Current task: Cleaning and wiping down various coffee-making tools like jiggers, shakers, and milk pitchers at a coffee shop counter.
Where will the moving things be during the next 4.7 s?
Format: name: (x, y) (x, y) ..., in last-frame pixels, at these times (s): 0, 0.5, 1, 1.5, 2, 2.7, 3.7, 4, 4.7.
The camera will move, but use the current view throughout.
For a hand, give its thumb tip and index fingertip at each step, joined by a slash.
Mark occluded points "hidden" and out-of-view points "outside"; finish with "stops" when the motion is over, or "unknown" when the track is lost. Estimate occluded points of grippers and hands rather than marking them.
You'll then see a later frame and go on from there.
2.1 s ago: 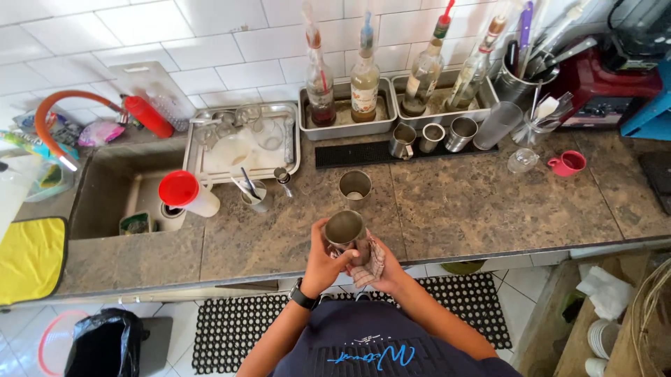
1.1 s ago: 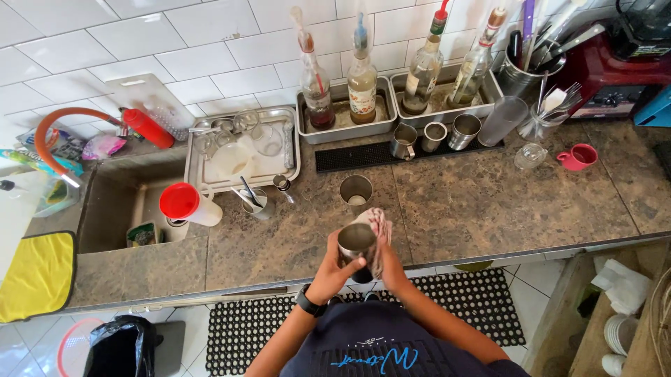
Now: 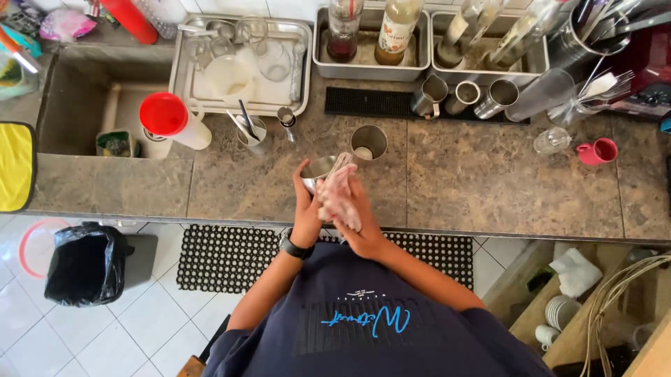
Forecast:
small steel shaker tin: (319, 177) (341, 186) (346, 188) (330, 184) (327, 183) (344, 197) (339, 185) (358, 202) (344, 205)
red and white checked cloth: (340, 194) (371, 182) (374, 191) (360, 200) (350, 210) (368, 192) (370, 188) (384, 193) (367, 197)
left hand: (328, 187)/(309, 160) (351, 202)/(327, 164) (366, 213)/(332, 165) (344, 195)/(325, 163) (343, 200)/(309, 159) (363, 215)/(346, 168) (347, 190)/(327, 170) (375, 223)/(350, 176) (361, 211)/(346, 179)
right hand: (335, 217)/(338, 190) (367, 191)/(355, 190) (359, 213)/(356, 204) (352, 190)/(345, 193) (356, 180)/(336, 191) (360, 194)/(360, 181) (367, 200)/(371, 178) (377, 184)/(364, 195) (360, 205)/(361, 173)

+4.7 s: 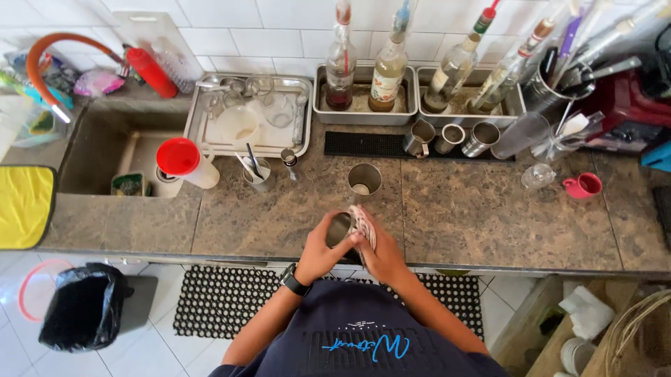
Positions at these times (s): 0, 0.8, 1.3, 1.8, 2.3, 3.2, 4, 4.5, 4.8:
small steel shaker tin: (342, 234) (352, 225) (336, 244) (286, 227) (251, 207) (272, 220) (333, 244) (350, 228) (348, 222)
red and white checked cloth: (363, 226) (379, 227) (344, 215) (316, 255) (257, 226) (290, 229) (365, 247) (369, 234) (370, 225)
left hand: (358, 239)/(343, 210) (346, 232)/(337, 208) (344, 272)/(328, 216) (284, 249)/(270, 201) (260, 219)/(258, 206) (269, 229)/(269, 207) (322, 246)/(314, 219) (340, 227)/(338, 207) (341, 219)/(350, 206)
right hand: (357, 233)/(357, 203) (375, 229)/(370, 233) (362, 217)/(341, 221) (322, 232)/(312, 234) (244, 265)/(268, 217) (277, 237)/(306, 209) (370, 256)/(361, 244) (371, 238)/(373, 227) (361, 237)/(366, 229)

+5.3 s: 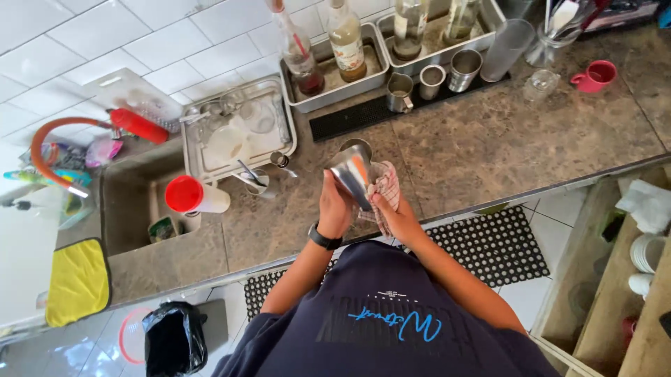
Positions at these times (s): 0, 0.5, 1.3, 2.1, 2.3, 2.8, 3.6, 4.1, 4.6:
small steel shaker tin: (353, 176) (343, 188) (341, 192) (269, 205) (269, 203) (260, 206) stops
large steel shaker tin: (355, 148) (355, 148) (355, 148) (355, 148) (355, 148) (355, 148) (344, 168) (344, 199) (366, 186)
red and white checked cloth: (385, 192) (370, 200) (374, 226) (385, 210) (385, 209) (405, 185) (404, 201) (361, 177) (389, 169)
left hand: (323, 171)/(347, 180) (350, 196)/(332, 172) (352, 212)/(322, 173) (289, 205)/(256, 202) (289, 204)/(255, 201) (313, 226)/(286, 228) (360, 177)/(328, 161) (353, 200)/(338, 191) (376, 196)/(349, 179)
right hand: (374, 201)/(376, 184) (356, 209)/(367, 174) (369, 188)/(356, 202) (406, 190)/(376, 205) (407, 190)/(376, 204) (432, 171)/(398, 172) (410, 191)/(402, 189) (356, 189)/(357, 170) (394, 182)/(380, 185)

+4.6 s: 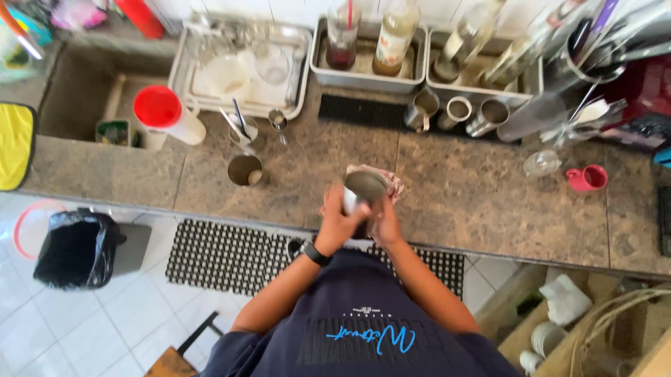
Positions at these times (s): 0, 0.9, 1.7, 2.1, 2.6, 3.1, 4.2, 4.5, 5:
large steel shaker tin: (363, 196) (359, 202) (344, 189) (363, 212) (361, 216) (370, 216) (356, 200) (364, 196) (354, 183)
red and white checked cloth: (386, 184) (389, 194) (355, 208) (390, 204) (385, 212) (395, 209) (381, 199) (381, 205) (383, 197)
left hand: (370, 210)/(349, 182) (368, 214)/(352, 180) (349, 202)/(333, 170) (360, 217)/(353, 183) (350, 202)/(358, 184) (361, 206)/(370, 185) (366, 202)/(355, 173) (385, 226)/(359, 170) (373, 201)/(340, 158)
right hand: (386, 199)/(372, 196) (381, 206)/(371, 197) (353, 223)/(369, 194) (383, 212)/(372, 198) (381, 212)/(381, 188) (392, 212)/(379, 193) (374, 205)/(376, 178) (389, 196)/(373, 180) (386, 199)/(377, 187)

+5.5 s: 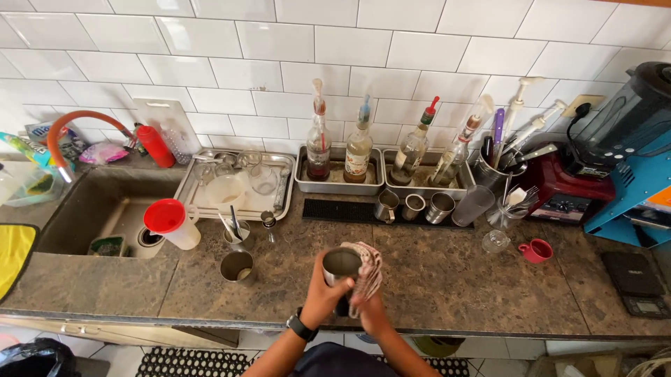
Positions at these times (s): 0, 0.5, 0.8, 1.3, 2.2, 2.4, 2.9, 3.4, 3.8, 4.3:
large steel shaker tin: (342, 275) (331, 275) (324, 285) (328, 270) (347, 289) (343, 280) (348, 282) (329, 268) (331, 282) (356, 301)
red and white checked cloth: (367, 270) (384, 271) (376, 266) (352, 274) (376, 274) (359, 313) (375, 294) (360, 286) (360, 290) (380, 281)
left hand: (355, 282)/(339, 250) (329, 269)/(325, 250) (321, 275)/(321, 266) (336, 273)/(320, 255) (358, 323)/(332, 255) (364, 306)/(337, 252) (366, 300)/(334, 257) (341, 271)/(328, 256) (344, 277)/(327, 260) (364, 305)/(348, 272)
right hand: (352, 295)/(351, 262) (392, 282)/(387, 275) (408, 269)/(388, 256) (352, 307)/(353, 291) (369, 278)/(355, 290) (362, 288)/(349, 281) (366, 298)/(356, 293) (352, 306)/(351, 296) (356, 308)/(347, 312) (385, 289)/(364, 281)

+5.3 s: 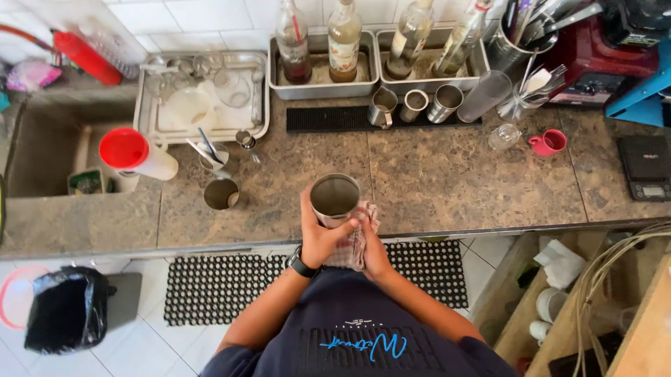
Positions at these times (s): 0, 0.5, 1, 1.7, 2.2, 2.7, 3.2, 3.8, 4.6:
small steel shaker tin: (223, 195) (223, 195) (223, 195) (223, 195) (216, 185) (188, 188) (191, 196) (187, 200) (216, 180)
large steel shaker tin: (335, 202) (328, 223) (210, 209) (187, 181) (145, 192) (233, 156) (208, 181) (214, 192) (222, 182)
red and white checked cloth: (360, 232) (351, 213) (311, 211) (286, 204) (246, 187) (246, 187) (246, 187) (246, 187) (298, 197)
left hand: (362, 224)/(322, 182) (338, 228)/(305, 203) (243, 223)/(191, 189) (216, 192)/(169, 171) (177, 203)/(131, 182) (219, 205)/(188, 173) (225, 208)/(205, 175) (225, 210)/(204, 175) (244, 194)/(211, 171)
right hand: (360, 211)/(355, 207) (360, 210)/(346, 213) (320, 204)/(328, 204) (307, 198)/(307, 196) (224, 211)/(236, 167) (228, 181)/(249, 137) (204, 204)/(215, 158) (209, 207)/(213, 167) (314, 205)/(329, 181)

